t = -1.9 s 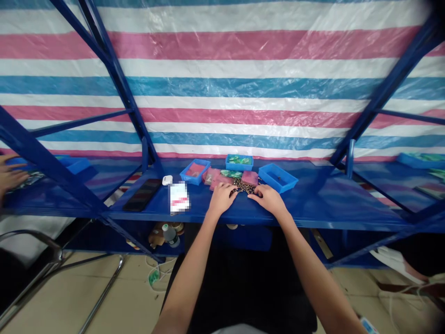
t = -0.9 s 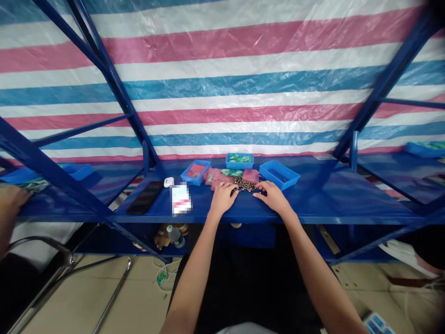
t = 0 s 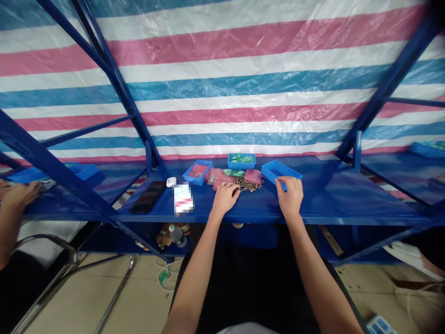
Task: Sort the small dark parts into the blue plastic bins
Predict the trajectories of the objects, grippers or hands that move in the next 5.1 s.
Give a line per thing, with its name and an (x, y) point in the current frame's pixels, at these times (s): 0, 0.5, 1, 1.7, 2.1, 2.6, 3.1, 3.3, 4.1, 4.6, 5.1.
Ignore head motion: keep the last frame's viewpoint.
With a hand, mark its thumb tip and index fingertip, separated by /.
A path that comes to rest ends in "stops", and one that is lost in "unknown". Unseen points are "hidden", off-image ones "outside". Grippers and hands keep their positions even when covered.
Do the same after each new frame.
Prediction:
right hand: (278, 182)/(276, 180) (258, 190)/(256, 186) (255, 190)/(253, 191) (260, 191)/(255, 189) (275, 178)/(278, 175) (252, 192)/(252, 193) (257, 191)/(254, 189) (257, 190)/(254, 190) (261, 188)/(257, 185) (259, 190)/(258, 190) (261, 193)/(255, 192)

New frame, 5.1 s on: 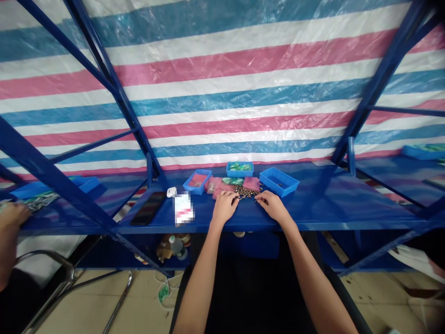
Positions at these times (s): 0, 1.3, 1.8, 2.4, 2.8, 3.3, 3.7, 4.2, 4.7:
right hand: (260, 200)/(255, 199) (256, 196)/(254, 194) (257, 197)/(254, 196) (256, 198)/(254, 198) (257, 199)/(250, 197) (257, 200)/(256, 201) (259, 197)/(256, 195) (275, 186)/(276, 184) (270, 194)/(270, 195)

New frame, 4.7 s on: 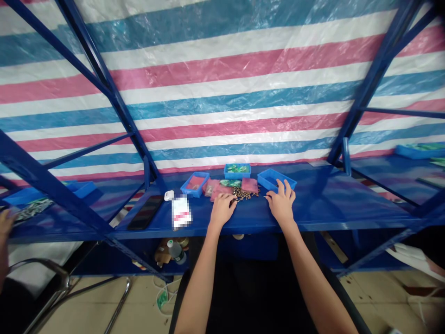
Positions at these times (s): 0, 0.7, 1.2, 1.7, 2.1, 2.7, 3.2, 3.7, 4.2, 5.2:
right hand: (268, 195)/(268, 197) (260, 196)/(258, 195) (265, 191)/(265, 187) (252, 201)/(250, 201) (257, 200)/(253, 199) (273, 186)/(274, 182) (255, 196)/(256, 194) (258, 197)/(255, 198) (257, 197)/(257, 199) (275, 184)/(274, 185)

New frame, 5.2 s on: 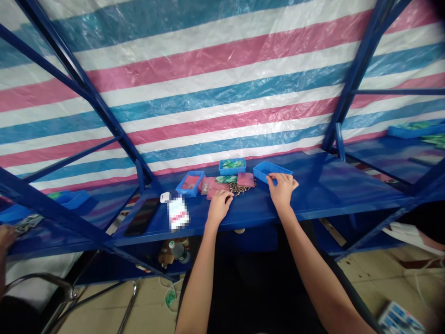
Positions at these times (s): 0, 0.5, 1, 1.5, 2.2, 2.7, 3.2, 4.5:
right hand: (270, 177)/(269, 177) (258, 184)/(255, 182) (245, 198)/(238, 193) (244, 202)/(242, 199) (250, 195)/(250, 195) (249, 195)/(246, 195) (241, 196)/(237, 195) (243, 197)/(238, 197)

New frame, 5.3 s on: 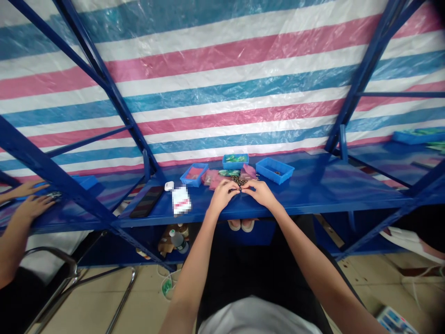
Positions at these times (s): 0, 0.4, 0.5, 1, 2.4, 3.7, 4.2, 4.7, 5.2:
left hand: (239, 191)/(239, 188) (239, 192)/(239, 188) (238, 191)/(238, 187) (231, 186)/(232, 183) (239, 192)/(240, 188) (238, 193)/(235, 189) (237, 192)/(235, 189) (236, 192)/(235, 189) (229, 183)/(230, 182)
right hand: (244, 189)/(242, 189) (244, 188)/(243, 187) (247, 183)/(246, 183) (271, 173)/(272, 167) (238, 190)/(236, 191) (241, 189)/(242, 189) (243, 188)/(245, 192) (245, 190)/(245, 189) (260, 170)/(262, 171)

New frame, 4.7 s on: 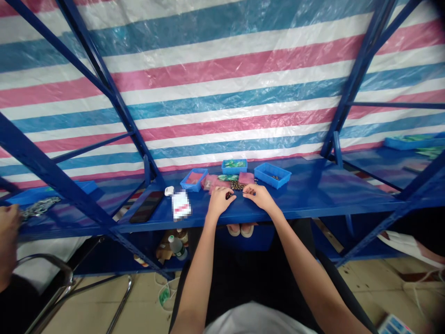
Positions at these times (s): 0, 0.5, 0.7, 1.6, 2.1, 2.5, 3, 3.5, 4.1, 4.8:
pink plastic bag: (246, 178) (246, 178) (246, 178) (246, 178) (247, 177) (248, 174) (246, 178) (244, 172) (233, 190) (230, 190)
pink plastic bag: (213, 179) (213, 179) (212, 180) (220, 186) (221, 186) (221, 185) (221, 186) (221, 186) (223, 190) (224, 189)
left hand: (235, 196)/(234, 194) (228, 187)/(229, 187) (216, 185)/(216, 185) (224, 189)/(225, 190) (225, 190)/(226, 189) (225, 191)/(226, 189) (225, 190)/(226, 191) (226, 190)/(226, 191) (229, 192)/(227, 188) (229, 190)/(226, 186)
right hand: (243, 194)/(244, 193) (258, 174)/(260, 176) (273, 171)/(274, 172) (238, 190)/(238, 189) (248, 183)/(244, 178) (249, 185)/(246, 183) (250, 184)/(250, 182) (251, 180)/(247, 174) (243, 192)/(234, 187) (241, 189)/(240, 178)

